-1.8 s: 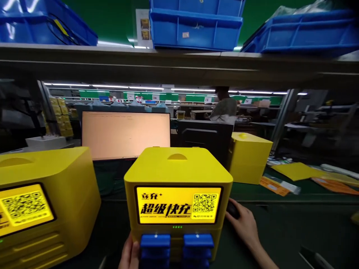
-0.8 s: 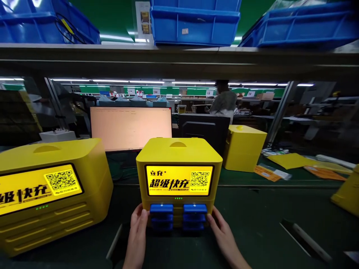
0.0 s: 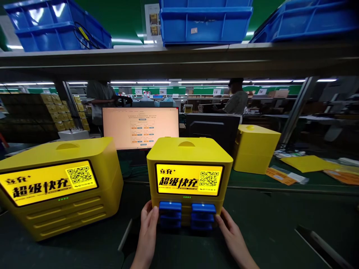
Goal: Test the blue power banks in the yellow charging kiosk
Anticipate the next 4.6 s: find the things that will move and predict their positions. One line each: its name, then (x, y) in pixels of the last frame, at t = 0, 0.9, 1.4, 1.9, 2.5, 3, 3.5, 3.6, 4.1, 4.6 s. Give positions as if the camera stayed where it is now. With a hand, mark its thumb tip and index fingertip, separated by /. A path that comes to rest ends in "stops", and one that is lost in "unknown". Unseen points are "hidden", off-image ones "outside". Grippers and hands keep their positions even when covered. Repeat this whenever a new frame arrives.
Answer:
blue power bank: (170, 206) (170, 206) (170, 206) (170, 206) (170, 214) stops
right hand: (218, 215)/(216, 205) (220, 192)/(219, 187) unknown

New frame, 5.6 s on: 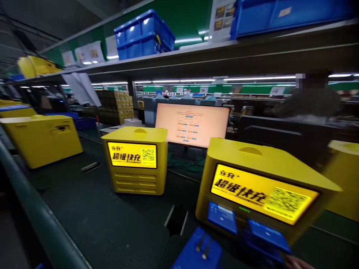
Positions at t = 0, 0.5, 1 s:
blue power bank: (149, 205) (116, 202) (120, 181)

